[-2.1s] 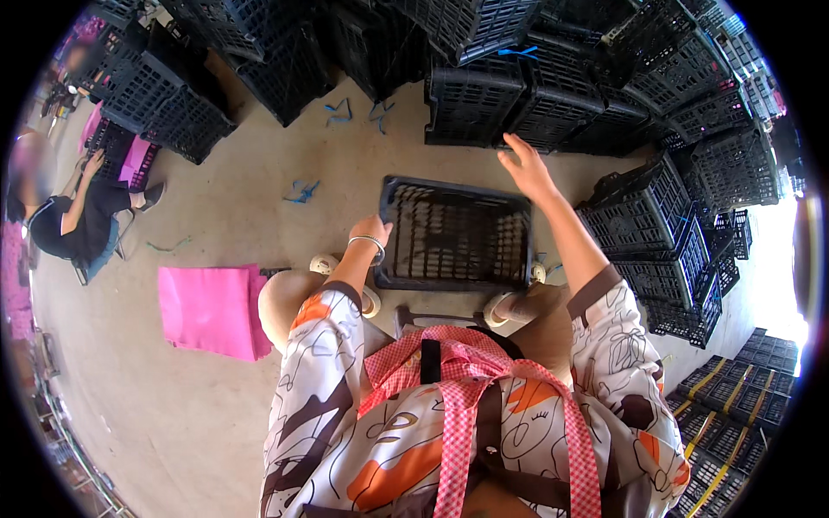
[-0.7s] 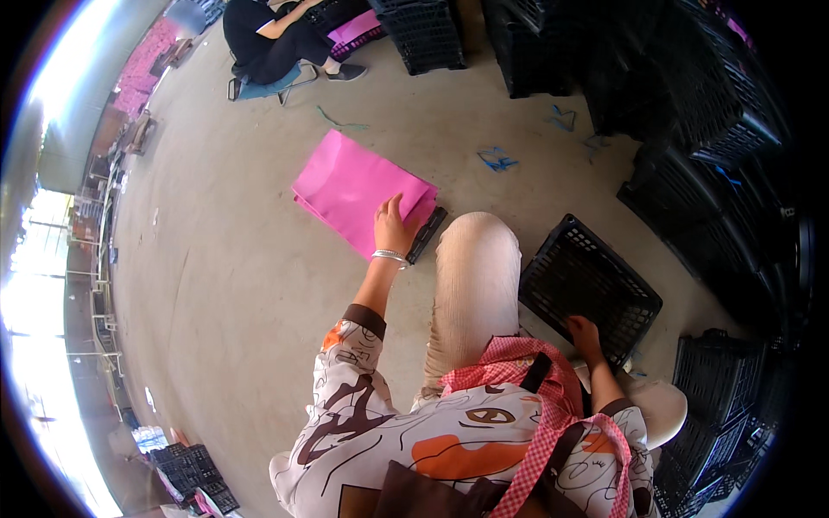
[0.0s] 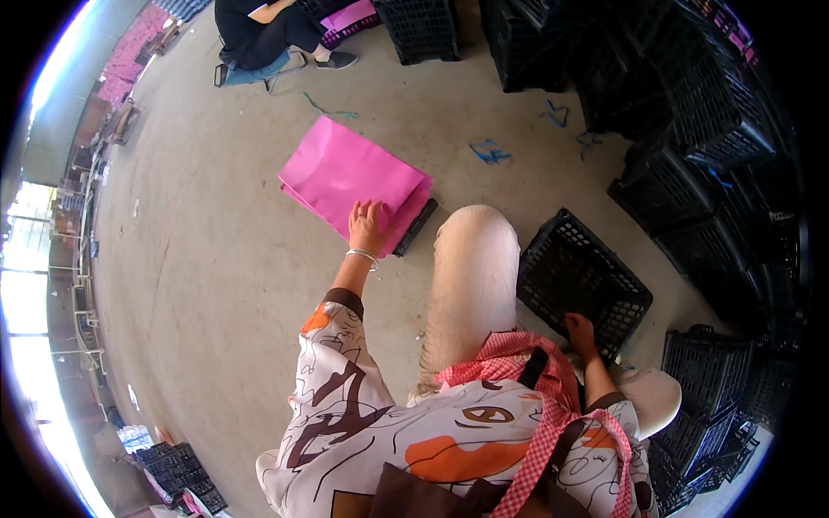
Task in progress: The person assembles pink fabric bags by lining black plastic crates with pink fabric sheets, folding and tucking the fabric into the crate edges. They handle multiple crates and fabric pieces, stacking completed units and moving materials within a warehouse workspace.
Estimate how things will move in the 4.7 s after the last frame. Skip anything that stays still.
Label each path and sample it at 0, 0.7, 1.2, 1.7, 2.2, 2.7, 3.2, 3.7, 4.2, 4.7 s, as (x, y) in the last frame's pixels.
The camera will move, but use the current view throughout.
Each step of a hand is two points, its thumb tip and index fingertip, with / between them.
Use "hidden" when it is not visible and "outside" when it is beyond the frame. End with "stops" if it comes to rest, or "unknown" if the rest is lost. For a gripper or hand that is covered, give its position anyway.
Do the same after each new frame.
pink fabric sheet: (352, 183) (369, 189) (368, 184) (367, 184) (364, 185) (364, 184) (362, 183) (372, 153) (699, 248) (668, 325)
left hand: (389, 222)/(378, 202) (305, 170)/(280, 164) (297, 167)/(294, 162) (304, 170)/(298, 166) (301, 173)/(291, 165) (296, 174)/(293, 161) (294, 158)/(288, 158) (382, 77)/(386, 70) (680, 177)/(684, 175) (688, 284)/(691, 286)
right hand: (567, 318)/(566, 316) (590, 338)/(591, 336) (591, 340)/(589, 336) (592, 338)/(591, 343) (588, 340)/(588, 340) (590, 339)/(588, 342) (589, 343)/(592, 342) (608, 278)/(608, 271) (696, 249)/(740, 215) (663, 329)/(664, 333)

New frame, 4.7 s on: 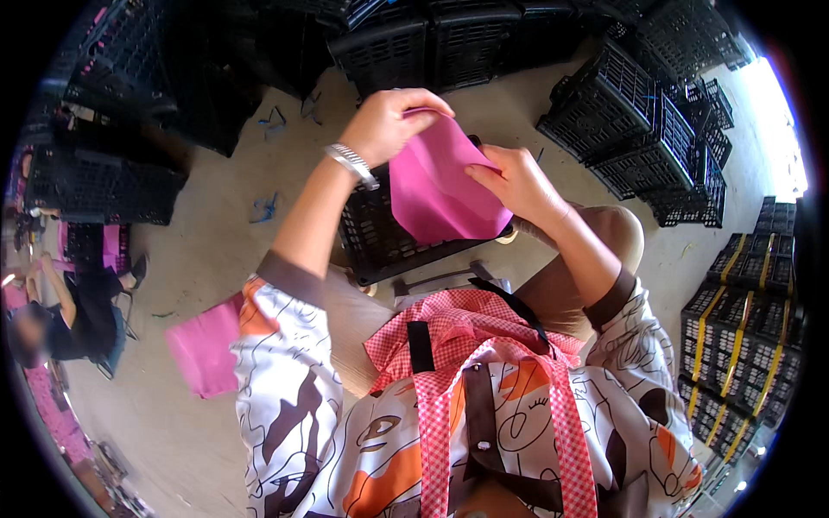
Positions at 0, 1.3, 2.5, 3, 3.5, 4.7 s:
pink fabric sheet: (443, 185) (451, 212) (369, 212) (442, 207) (459, 200) (473, 200)
left hand: (435, 117)/(443, 112) (393, 168)/(393, 163) (359, 187)/(360, 206) (448, 159)/(442, 174) (469, 154)/(466, 166) (487, 155)/(488, 165)
right hand: (473, 171)/(483, 170) (492, 187)/(491, 183) (419, 250)/(424, 245) (484, 217)/(488, 226) (504, 215)/(507, 221) (521, 205)/(527, 213)

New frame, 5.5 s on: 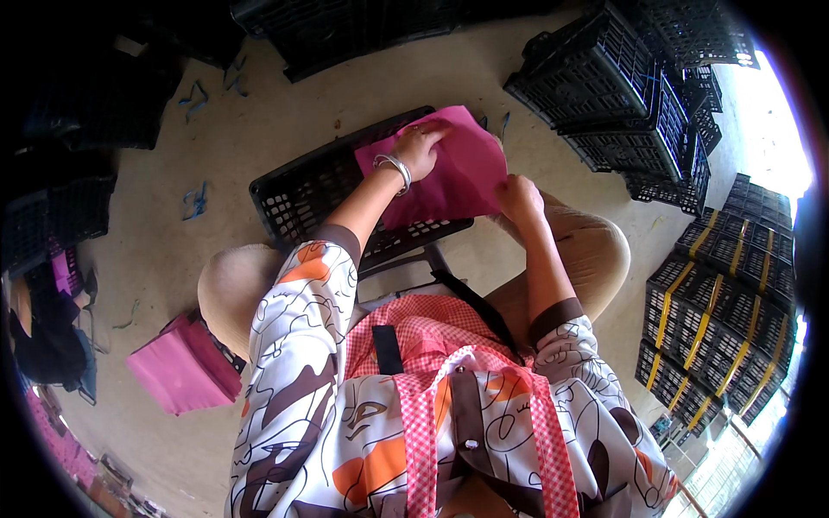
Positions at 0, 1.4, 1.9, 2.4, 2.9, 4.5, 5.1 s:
pink fabric sheet: (447, 175) (420, 177) (424, 168) (429, 167) stops
left hand: (433, 149)/(449, 130) (421, 119)/(427, 104) (265, 185)/(257, 158) (285, 218)/(276, 179) (300, 206)/(287, 174) (425, 237)/(409, 236) (400, 230)/(403, 232)
right hand: (502, 184)/(505, 190) (450, 183)/(464, 167) (400, 162)/(413, 147) (422, 202)/(428, 196) (408, 168)/(419, 150) (383, 263)/(363, 248) (384, 265)/(364, 252)

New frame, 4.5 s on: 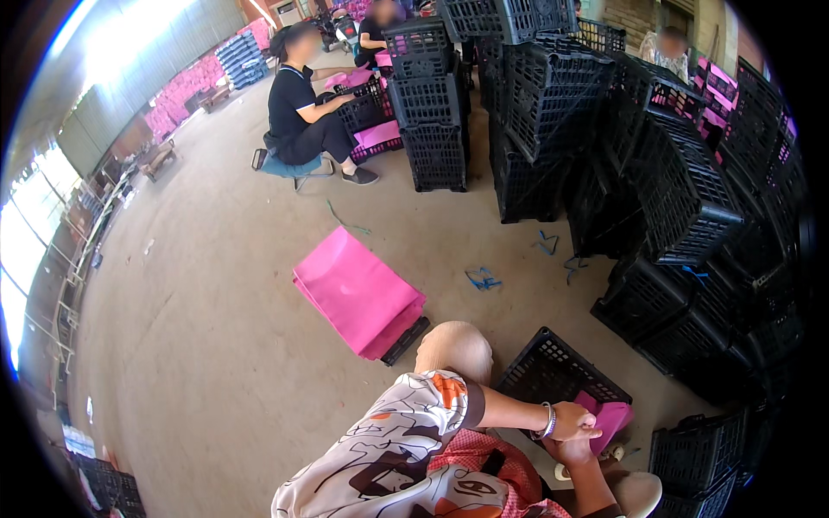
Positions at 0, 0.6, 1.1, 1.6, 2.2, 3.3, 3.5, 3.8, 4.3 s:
left hand: (599, 434)/(583, 431) (608, 415)/(592, 424) (607, 407)/(614, 404) (595, 417)/(601, 413) (584, 407)/(571, 413) (580, 398)/(564, 407) (580, 395)/(563, 408) stops
right hand: (543, 433)/(547, 416) (544, 434)/(548, 417) (574, 415)/(580, 412) (587, 413)/(576, 419) (573, 404)/(560, 412) (577, 399)/(556, 411) stops

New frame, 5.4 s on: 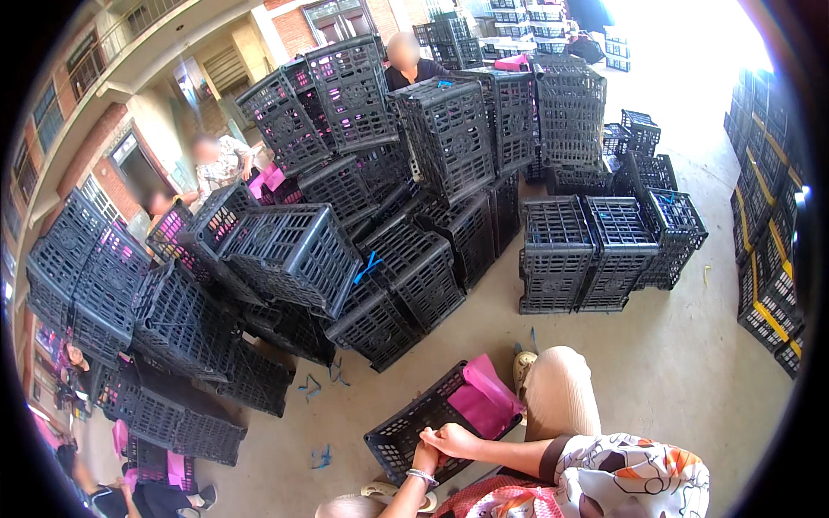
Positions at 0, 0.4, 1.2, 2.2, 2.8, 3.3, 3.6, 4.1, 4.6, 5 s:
left hand: (426, 426)/(447, 441) (426, 426)/(448, 444) (435, 435)/(443, 439) outside outside outside outside outside outside (218, 505)/(207, 493)
right hand: (423, 434)/(438, 449) (423, 435)/(440, 450) (423, 436)/(437, 448) (484, 414)/(492, 416) (488, 414)/(494, 417) (487, 418)/(493, 421) (489, 418)/(494, 420) (489, 419)/(497, 421) (484, 425)/(488, 427) (395, 442)/(396, 445)

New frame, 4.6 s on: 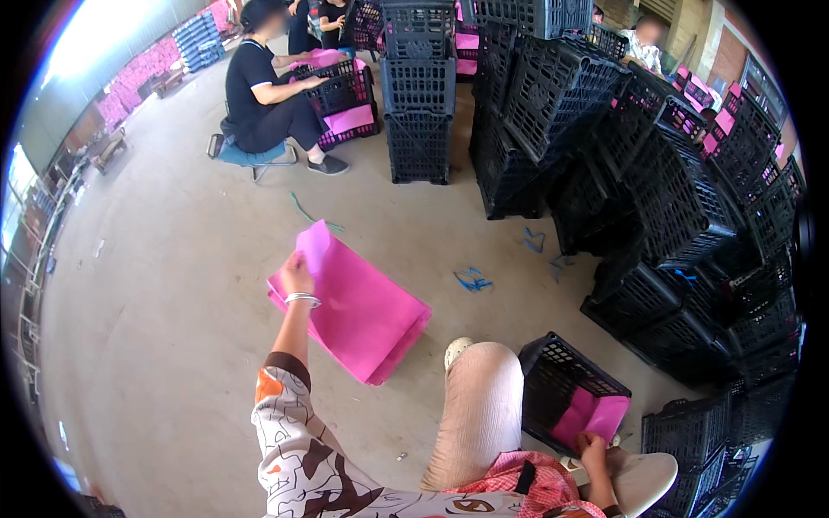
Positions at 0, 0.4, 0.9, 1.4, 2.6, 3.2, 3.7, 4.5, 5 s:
pink fabric sheet: (356, 295) (499, 277) (720, 371) (700, 396) (550, 390) (553, 399) (560, 386) (573, 361) (543, 374)
left hand: (296, 257)/(296, 253) (463, 222)/(478, 199) (640, 352)/(671, 358) (633, 424)/(667, 392) (537, 382)/(525, 371) (568, 395)/(554, 396) (582, 369)/(579, 371) (590, 353)/(586, 355) (518, 329)/(515, 325)
right hand: (579, 435)/(575, 438) (585, 377)/(576, 377) (692, 339)/(679, 328) (687, 370)/(680, 365) (507, 389)/(503, 374) (547, 395)/(544, 398) (565, 396)/(551, 390) (561, 391)/(550, 390) (553, 392)/(544, 387)

